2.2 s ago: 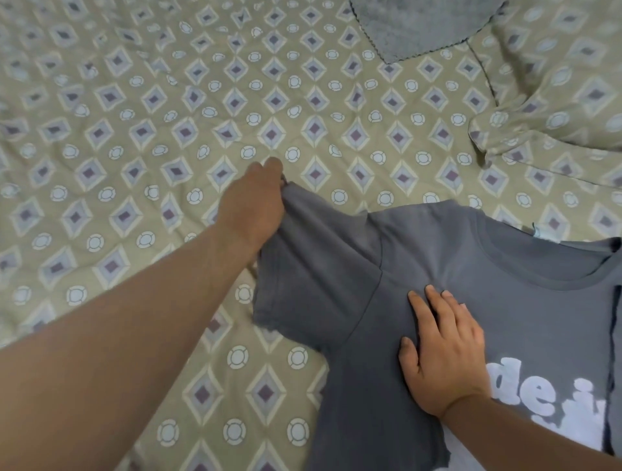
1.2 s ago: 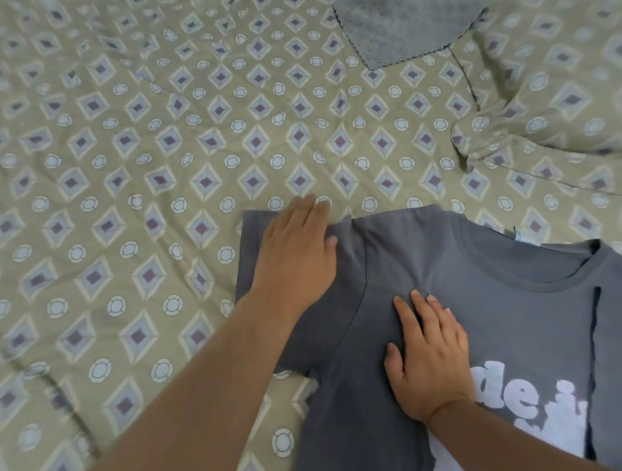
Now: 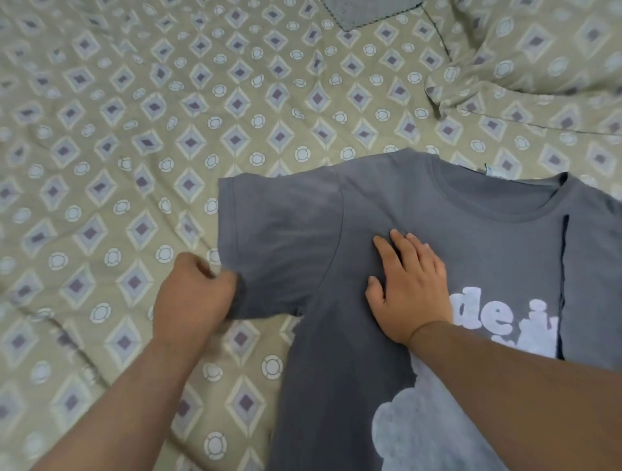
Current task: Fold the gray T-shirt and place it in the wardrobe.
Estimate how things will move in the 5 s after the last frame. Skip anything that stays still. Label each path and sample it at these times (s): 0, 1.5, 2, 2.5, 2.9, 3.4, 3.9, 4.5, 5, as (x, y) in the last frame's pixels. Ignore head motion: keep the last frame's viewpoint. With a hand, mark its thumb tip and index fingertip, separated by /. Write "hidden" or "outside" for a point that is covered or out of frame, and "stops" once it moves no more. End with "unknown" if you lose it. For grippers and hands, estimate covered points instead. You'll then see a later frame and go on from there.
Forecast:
gray T-shirt: (466, 350) (380, 329) (373, 333) (376, 338) (376, 338) (380, 347) stops
left hand: (230, 270)/(213, 270) (433, 261)/(421, 250) (415, 174)/(418, 208) (449, 207)/(437, 199) (450, 199)/(451, 192) (462, 287)/(431, 238) (390, 270)/(354, 229) (390, 275)/(359, 234) (362, 465)/(328, 394)
right hand: (373, 275)/(381, 241) (582, 391)/(569, 373) (566, 346)/(554, 316) (563, 345)/(553, 315) (558, 344)/(550, 312) (557, 341)/(552, 311) (561, 343)/(551, 315) (546, 342)/(550, 309) outside/(578, 423)

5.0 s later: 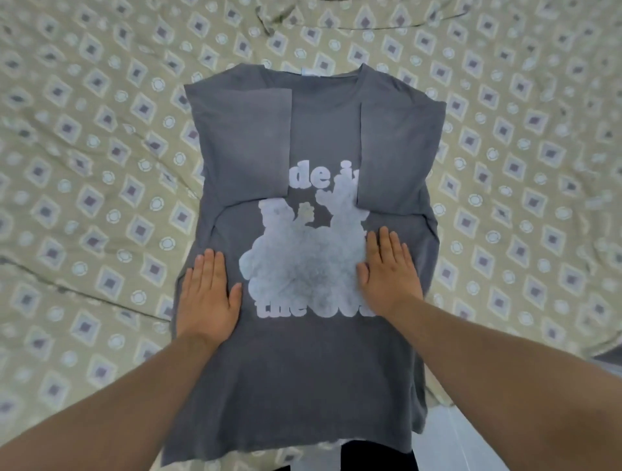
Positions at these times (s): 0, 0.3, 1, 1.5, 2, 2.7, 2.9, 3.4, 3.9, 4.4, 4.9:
gray T-shirt: (311, 257) (313, 252) (314, 250) (309, 236) (315, 208) (309, 185) (304, 179) (302, 160) (311, 146) (319, 151) (326, 140)
left hand: (236, 282)/(215, 254) (197, 326)/(175, 338) (157, 329)/(163, 323) (192, 210)/(187, 198) (159, 92)/(169, 116) (184, 60)/(180, 78) (183, 59)/(180, 77) (208, 87)/(184, 94) (399, 185)/(388, 166) (391, 182)/(387, 163) (391, 181)/(386, 165)
right hand: (364, 260)/(375, 231) (399, 325)/(413, 313) (467, 322)/(442, 329) (430, 204)/(428, 192) (467, 105)/(459, 120) (438, 67)/(439, 86) (439, 69)/(440, 86) (436, 115)/(446, 113) (438, 210)/(449, 201) (421, 216)/(428, 208) (448, 214)/(450, 204)

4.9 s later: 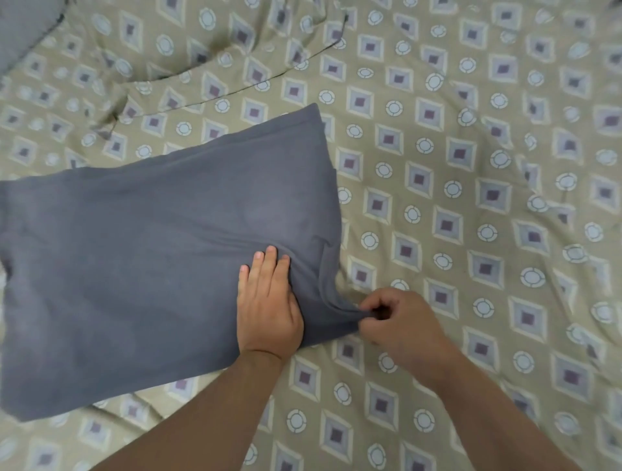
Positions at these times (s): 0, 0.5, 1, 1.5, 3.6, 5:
gray T-shirt: (175, 267) (175, 266) (178, 269) (170, 267) outside (184, 391)
left hand: (283, 288)/(281, 259) (284, 289)/(281, 260) (285, 287)/(282, 261) (223, 305)/(225, 278) outside (9, 447)/(8, 458)
right hand: (363, 324)/(355, 318) (328, 322)/(338, 334) (348, 294)/(326, 300) (333, 305)/(331, 316) unknown

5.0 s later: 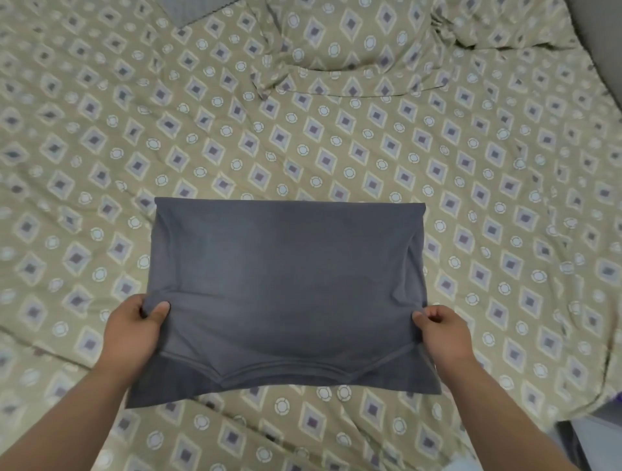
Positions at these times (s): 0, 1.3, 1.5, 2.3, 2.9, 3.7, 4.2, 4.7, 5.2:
gray T-shirt: (287, 296) (291, 291) (287, 288) (286, 290) (279, 283) (278, 281) (272, 281) (243, 278) (226, 288)
left hand: (163, 300)/(162, 306) (182, 180)/(184, 184) (175, 185)/(182, 193) (259, 292)/(234, 262) (273, 364)/(267, 305) (314, 334)/(303, 285) (394, 249)/(374, 254) (220, 224)/(225, 231) (175, 228)/(174, 236)
right hand: (417, 314)/(422, 323) (400, 187)/(401, 195) (400, 194)/(394, 207) (397, 279)/(398, 289) (402, 311)/(403, 309) (404, 305)/(426, 294) (357, 326)/(351, 281) (211, 309)/(211, 278) (267, 274)/(263, 262)

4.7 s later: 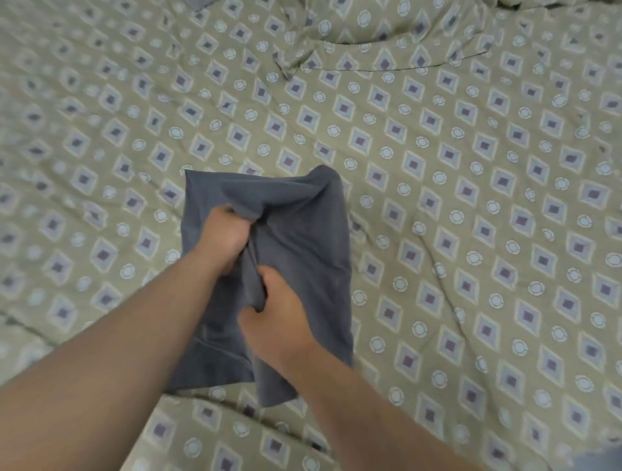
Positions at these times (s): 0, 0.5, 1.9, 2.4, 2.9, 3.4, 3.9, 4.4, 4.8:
gray T-shirt: (277, 272) (255, 283) (261, 287) (290, 419) (275, 390) (273, 366) (279, 360) stops
left hand: (251, 213)/(257, 220) (204, 219)/(202, 228) (202, 344)/(192, 356) outside (173, 467)/(181, 438) (173, 340)/(181, 363) (270, 369)/(246, 319) (268, 365)/(251, 321) (267, 364)/(251, 324)
right hand: (248, 304)/(246, 270) (304, 266)/(298, 253) (317, 352)/(323, 369) outside (361, 408)/(341, 395) (332, 297)/(334, 327) (296, 327)/(314, 290) (289, 343)/(295, 302) (288, 344)/(296, 303)

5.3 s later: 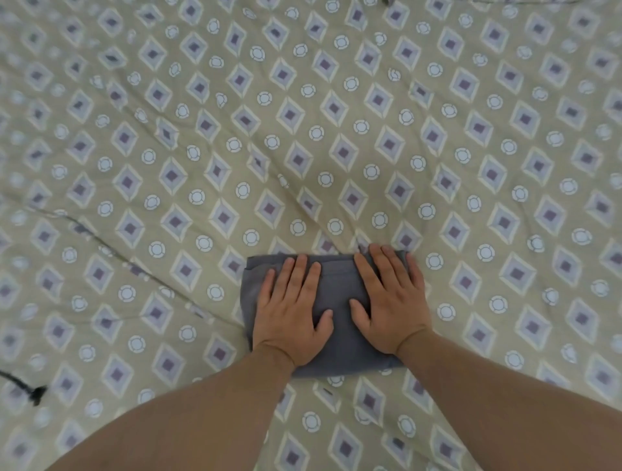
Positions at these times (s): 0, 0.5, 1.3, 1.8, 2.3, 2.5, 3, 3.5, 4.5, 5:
gray T-shirt: (338, 311) (337, 311) outside hidden hidden hidden hidden hidden hidden hidden
left hand: (327, 309)/(311, 268) (326, 307)/(311, 262) outside unknown
right hand: (352, 295)/(362, 254) (360, 287)/(401, 247) outside unknown

